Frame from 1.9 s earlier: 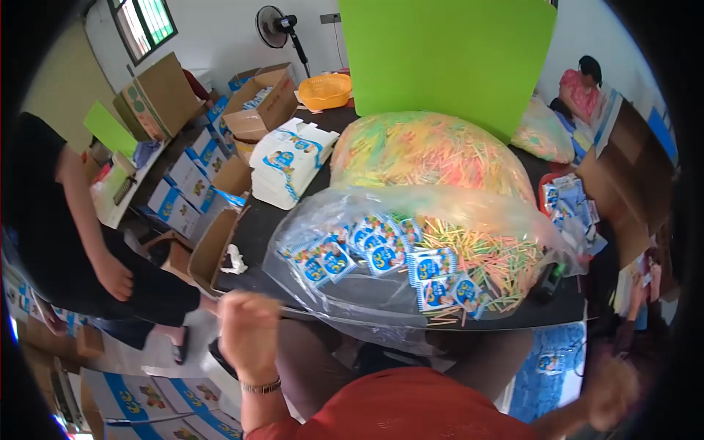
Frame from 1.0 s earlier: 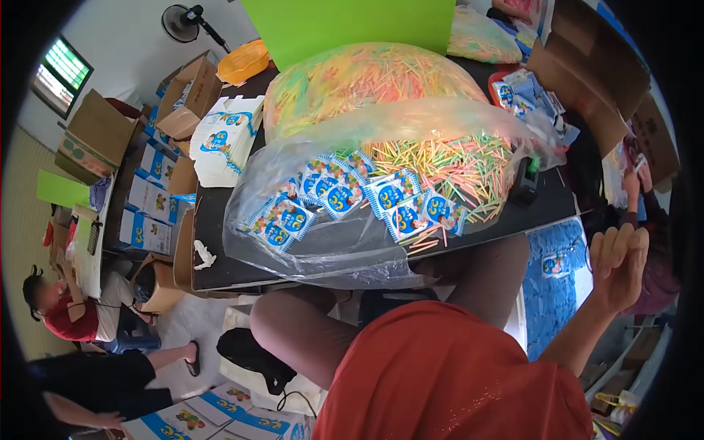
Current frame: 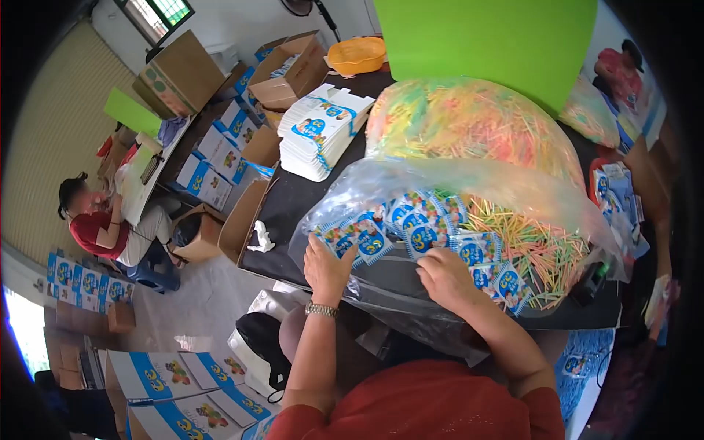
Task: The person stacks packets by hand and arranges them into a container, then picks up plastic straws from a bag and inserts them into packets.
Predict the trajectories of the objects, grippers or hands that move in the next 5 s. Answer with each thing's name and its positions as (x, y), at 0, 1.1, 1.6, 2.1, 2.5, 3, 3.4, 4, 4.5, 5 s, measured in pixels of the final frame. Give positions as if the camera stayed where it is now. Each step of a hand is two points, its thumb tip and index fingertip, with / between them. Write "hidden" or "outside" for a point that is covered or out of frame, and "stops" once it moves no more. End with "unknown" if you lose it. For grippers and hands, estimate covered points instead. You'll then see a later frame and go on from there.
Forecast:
first stack of blue packets: (354, 236) (360, 241) (364, 245) (428, 246) (408, 239) (411, 245) (411, 246) (409, 248) (414, 269) (403, 236)
left hand: (354, 252)/(317, 238) (350, 222)/(334, 204) (374, 263)/(352, 226) (422, 262)/(414, 231) (423, 254)/(385, 199) (417, 261)/(390, 209) (420, 261)/(380, 208) (419, 275)/(383, 219) (415, 286)/(375, 232) (418, 265)/(392, 221)
right hand: (420, 275)/(420, 267) (370, 252)/(378, 211) (380, 258)/(363, 228) (423, 202)/(419, 187) (410, 213)/(402, 207) (441, 234)/(437, 228) (430, 207)/(420, 198) (437, 202)/(421, 195) (436, 217)/(413, 224) (410, 232)/(413, 207)

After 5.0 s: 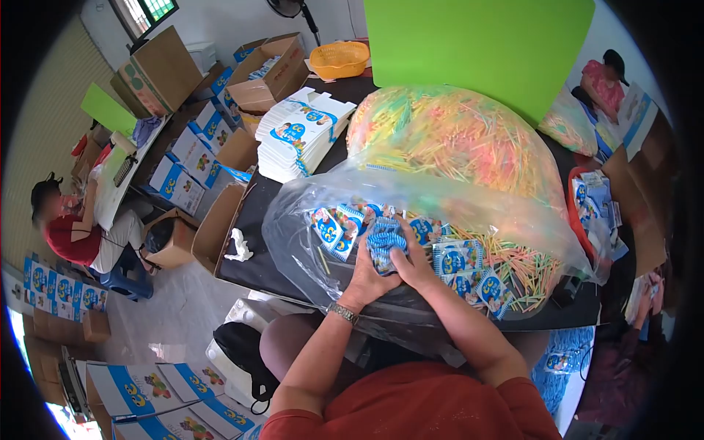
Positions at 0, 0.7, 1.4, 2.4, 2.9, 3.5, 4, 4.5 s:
first stack of blue packets: (385, 244) (388, 272) (548, 382) hidden hidden hidden hidden hidden
second stack of blue packets: (347, 224) (347, 224) (347, 224) (375, 233) (343, 217) (345, 224) (331, 224) (341, 223)
large clear plastic bag of colorful straws: (445, 195) (445, 195) (445, 195) (445, 195) (442, 192) (427, 187) stops
left hand: (402, 274)/(376, 230) (399, 295)/(377, 252) (520, 402)/(570, 357) (325, 222)/(318, 219) (338, 224)/(318, 209) (347, 244)/(318, 216) (358, 235)/(331, 226) (374, 238)/(327, 209)
right hand: (395, 241)/(397, 216) (402, 267)/(393, 251) (538, 388)/(552, 368) (562, 324)/(562, 323) (411, 182)/(416, 172) (436, 222)/(447, 217) (379, 222)/(382, 218) (385, 187)/(394, 172)

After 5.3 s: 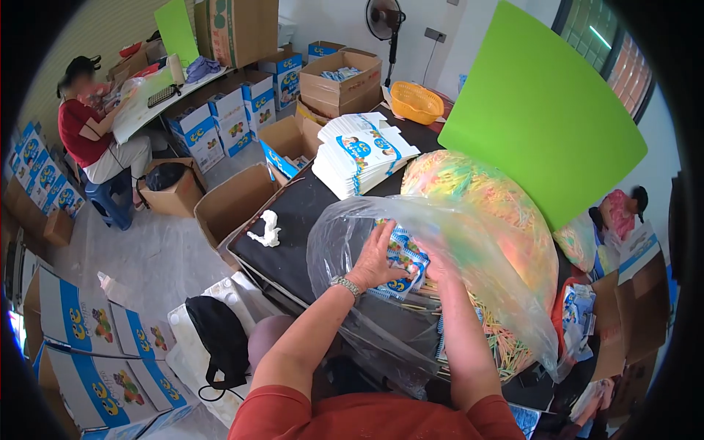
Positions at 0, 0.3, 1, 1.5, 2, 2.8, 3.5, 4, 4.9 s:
second stack of blue packets: (403, 260) (399, 257) (410, 276) (420, 297) (434, 313) (439, 311) (445, 313) (464, 307) (451, 316)
left hand: (408, 276)/(391, 221) (406, 271)/(378, 219) (405, 301)/(382, 242) (397, 325)/(380, 254) (403, 343)/(380, 276) (399, 328)/(398, 292) (400, 333)/(393, 284) (419, 332)/(386, 265) (411, 322)/(407, 290)
right hand: (415, 237)/(416, 223) (409, 244)/(413, 226) (414, 282)/(415, 257) (419, 312)/(440, 269) (441, 290)/(420, 280) (434, 283)/(419, 278) (422, 282)/(397, 283) (460, 284)/(421, 271) (416, 335)/(427, 317)

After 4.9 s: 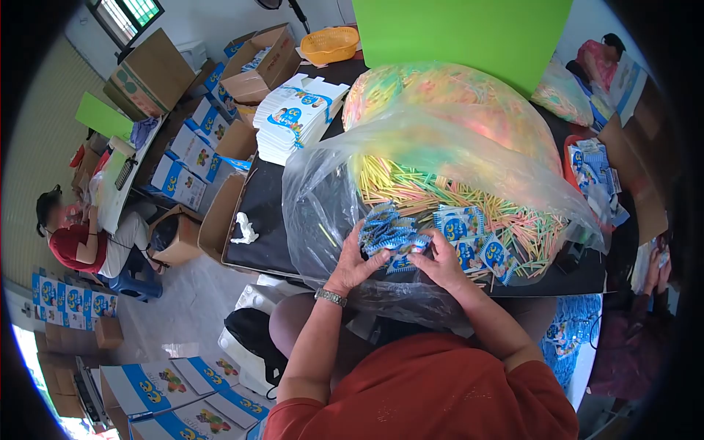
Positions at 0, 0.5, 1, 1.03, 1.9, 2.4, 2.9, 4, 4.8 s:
second stack of blue packets: (392, 236) (387, 236) (389, 234) (389, 234) (384, 231) (384, 235) (383, 240) (395, 240) (562, 338)
left hand: (391, 253)/(378, 222) (394, 272)/(377, 215) (399, 267)/(380, 216) (399, 266)/(380, 215) (401, 262)/(360, 207) (399, 269)/(380, 218) (393, 263)/(392, 233) (408, 270)/(406, 242) (555, 361)/(572, 347)
right hand: (409, 262)/(415, 239) (393, 268)/(405, 223) (410, 227)/(406, 219) (411, 225)/(407, 216) (415, 201)/(387, 203) (418, 241)/(413, 231) (418, 175)/(419, 170) (403, 271)/(405, 224) (555, 334)/(567, 340)

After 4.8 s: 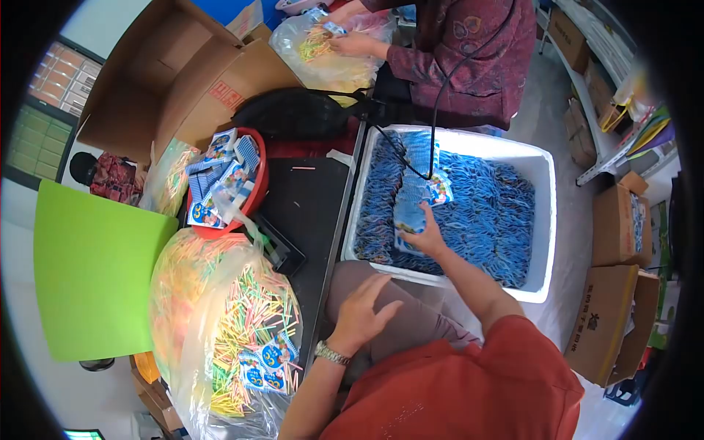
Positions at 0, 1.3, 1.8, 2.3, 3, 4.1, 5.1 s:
large clear plastic bag of colorful straws: (220, 324) (220, 324) (220, 324) (220, 324) (220, 324) (219, 344) (221, 348)
left hand: (397, 307)/(387, 274) (419, 260)/(417, 245) (420, 254)/(412, 238) (421, 258)/(414, 231) (277, 409)/(269, 406) outside (209, 426)/(192, 427)
right hand: (401, 233)/(418, 205) (447, 194)/(461, 172) (419, 182)/(413, 172) (432, 168)/(432, 168) (290, 339)/(286, 335) (137, 263)/(142, 262) (174, 327)/(162, 324)

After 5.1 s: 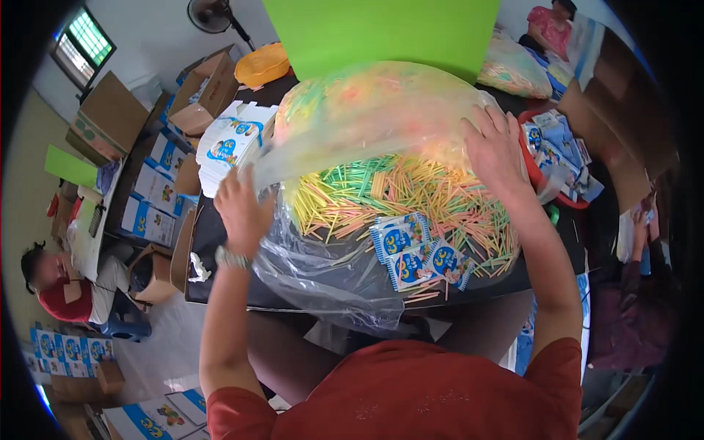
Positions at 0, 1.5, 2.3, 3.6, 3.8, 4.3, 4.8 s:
small pile of empty blue packets: (416, 252) (375, 272) (389, 273) stops
small bunch of colorful straws: hidden hidden hidden (402, 197) (384, 186) (390, 206) (419, 225)
left hand: (276, 196)/(262, 168) (363, 282)/(355, 236) (376, 284)/(379, 239) (374, 187)/(393, 187) (385, 190)/(399, 190) (403, 212)/(409, 214) (422, 244)/(429, 220)
right hand: (474, 140)/(473, 120) (453, 236)/(447, 217) (431, 231)/(435, 197) (417, 205)/(408, 193) (398, 186)/(399, 163) (417, 220)/(420, 214) (429, 227)/(425, 216)

